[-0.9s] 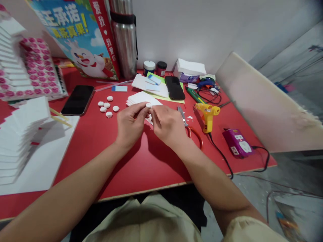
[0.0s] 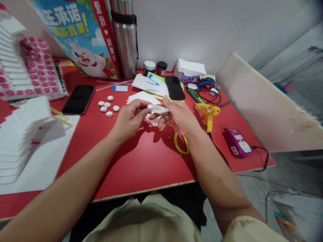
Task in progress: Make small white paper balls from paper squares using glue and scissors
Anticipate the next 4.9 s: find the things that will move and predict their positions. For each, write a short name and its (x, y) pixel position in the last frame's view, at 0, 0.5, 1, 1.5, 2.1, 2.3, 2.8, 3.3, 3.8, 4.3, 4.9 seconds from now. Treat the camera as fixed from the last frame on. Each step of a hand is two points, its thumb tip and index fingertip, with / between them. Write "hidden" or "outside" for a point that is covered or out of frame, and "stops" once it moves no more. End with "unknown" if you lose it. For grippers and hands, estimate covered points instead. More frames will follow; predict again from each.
right hand: (158, 95)/(153, 111) (154, 103)/(154, 113) (152, 108)/(154, 118) (154, 113)/(155, 123) (153, 104)/(153, 112) (152, 107)/(154, 113) (149, 107)/(153, 116) (150, 107)/(154, 116) (151, 110)/(153, 116) (151, 108)/(153, 115) (151, 112)/(151, 118)

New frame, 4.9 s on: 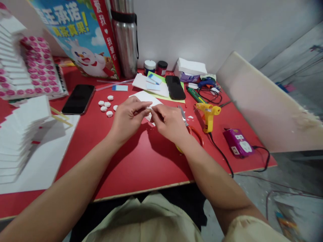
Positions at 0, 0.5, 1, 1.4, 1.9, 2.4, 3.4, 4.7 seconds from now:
left hand: (151, 110)/(154, 105) (152, 113)/(151, 113) (153, 116)/(150, 116) (154, 114)/(157, 113) (149, 112)/(151, 112) (154, 111)/(154, 112) (155, 111)/(154, 110) (153, 109)/(150, 110)
right hand: (152, 112)/(151, 118) (153, 114)/(151, 120) (153, 114)/(153, 120) (155, 111)/(156, 119) (170, 85)/(161, 106) (154, 109)/(155, 108) (152, 110)/(156, 109) (201, 119)/(208, 124)

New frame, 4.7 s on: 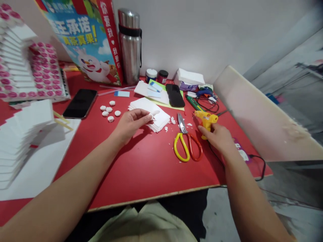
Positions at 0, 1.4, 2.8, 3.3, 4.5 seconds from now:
white paper ball in the making: (153, 114) (145, 112) stops
yellow hot glue gun: (206, 121) (174, 119) (176, 119) (171, 121) (172, 121)
left hand: (154, 116)/(150, 116) (146, 110)/(143, 109) stops
right hand: (199, 127)/(205, 131) (164, 123)/(166, 138) (166, 122)/(165, 133) (161, 124)/(166, 139) (162, 124)/(166, 139)

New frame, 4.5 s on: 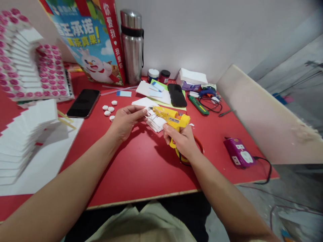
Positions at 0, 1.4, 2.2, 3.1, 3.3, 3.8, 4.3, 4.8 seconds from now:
white paper ball in the making: (148, 110) (148, 110) (147, 110) (152, 113) (151, 113) (155, 116) (155, 117) (158, 118)
yellow hot glue gun: (174, 121) (177, 118) (178, 118) (214, 122) stops
left hand: (149, 111)/(146, 109) (150, 110)/(147, 109) (148, 109)/(145, 109) (151, 112)/(150, 114) (150, 112)/(150, 115) (154, 115)/(154, 114) (154, 116)/(152, 117) (156, 117)/(154, 119)
right hand: (164, 124)/(168, 139) (166, 121)/(170, 138) (167, 120)/(170, 136) (204, 123)/(209, 131) (204, 127)/(210, 132) (209, 137)/(212, 134) (159, 117)/(158, 115) (161, 120)/(159, 117)

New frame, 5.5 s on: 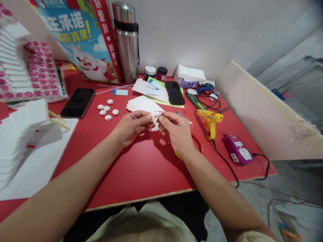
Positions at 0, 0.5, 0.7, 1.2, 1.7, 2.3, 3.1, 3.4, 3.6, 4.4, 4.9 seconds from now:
white paper ball in the making: (155, 116) (155, 117) (155, 117) (154, 119) (153, 119) (151, 119) (149, 117) (148, 116) (147, 114) (152, 115) (155, 118)
left hand: (155, 117)/(152, 118) (155, 118)/(153, 118) (155, 118)/(153, 118) (155, 118)/(152, 118) (155, 120)/(151, 119) (156, 123)/(148, 121) (155, 122)/(144, 119) (154, 120)/(143, 117) (151, 114)/(141, 114) (151, 115)/(150, 113) (157, 120)/(160, 115)
right hand: (159, 116)/(156, 116) (160, 115)/(157, 117) (159, 117)/(156, 117) (159, 120)/(154, 119) (160, 123)/(151, 119) (159, 127)/(150, 119) (153, 130)/(147, 113) (152, 130)/(148, 110) (149, 132)/(148, 104) (159, 121)/(157, 117) (155, 118)/(159, 120)

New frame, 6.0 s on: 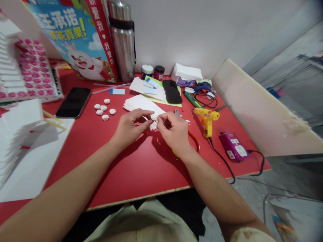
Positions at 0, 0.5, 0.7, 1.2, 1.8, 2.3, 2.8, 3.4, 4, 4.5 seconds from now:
white paper ball in the making: (154, 117) (152, 118) (153, 119) (149, 115) (146, 111) (142, 110) (142, 107) stops
yellow hot glue gun: (207, 118) (207, 118) (207, 118) (207, 118) (214, 113) (169, 109) (166, 116) stops
left hand: (154, 122)/(155, 115) (157, 120)/(156, 113) (156, 121)/(157, 114) (151, 116)/(152, 111) (147, 110)/(149, 111) (139, 106)/(142, 109) (143, 108)/(143, 105) stops
right hand: (160, 120)/(159, 123) (158, 120)/(157, 122) (158, 120)/(158, 123) (213, 132)/(218, 133) (205, 118)/(206, 119) (168, 115)/(165, 123) (162, 121)/(163, 132) (161, 120)/(163, 133) (161, 121)/(165, 135) (161, 122)/(165, 136)

